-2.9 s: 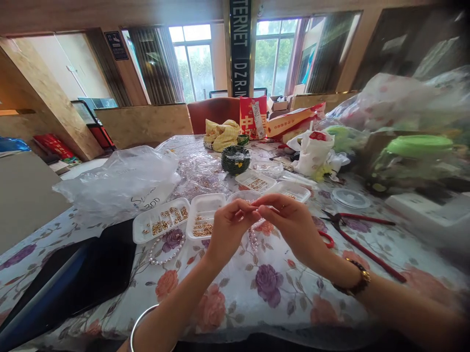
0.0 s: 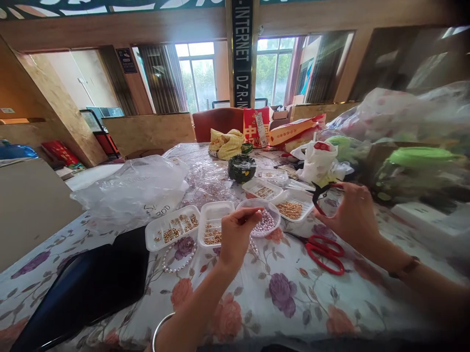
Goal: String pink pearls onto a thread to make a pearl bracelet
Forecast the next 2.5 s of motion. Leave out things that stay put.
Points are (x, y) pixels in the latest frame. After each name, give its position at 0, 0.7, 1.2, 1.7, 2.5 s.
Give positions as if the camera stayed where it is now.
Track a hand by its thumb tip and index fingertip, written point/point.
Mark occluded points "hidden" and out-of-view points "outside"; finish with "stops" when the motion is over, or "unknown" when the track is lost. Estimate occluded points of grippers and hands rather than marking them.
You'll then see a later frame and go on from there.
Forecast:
red-handled pliers: (325, 196) (290, 209) (290, 213) (291, 215) (293, 217)
right hand: (314, 208)/(331, 184) (295, 212)/(280, 199) (292, 221)/(277, 207) (294, 223)/(278, 212) (296, 224)/(278, 213)

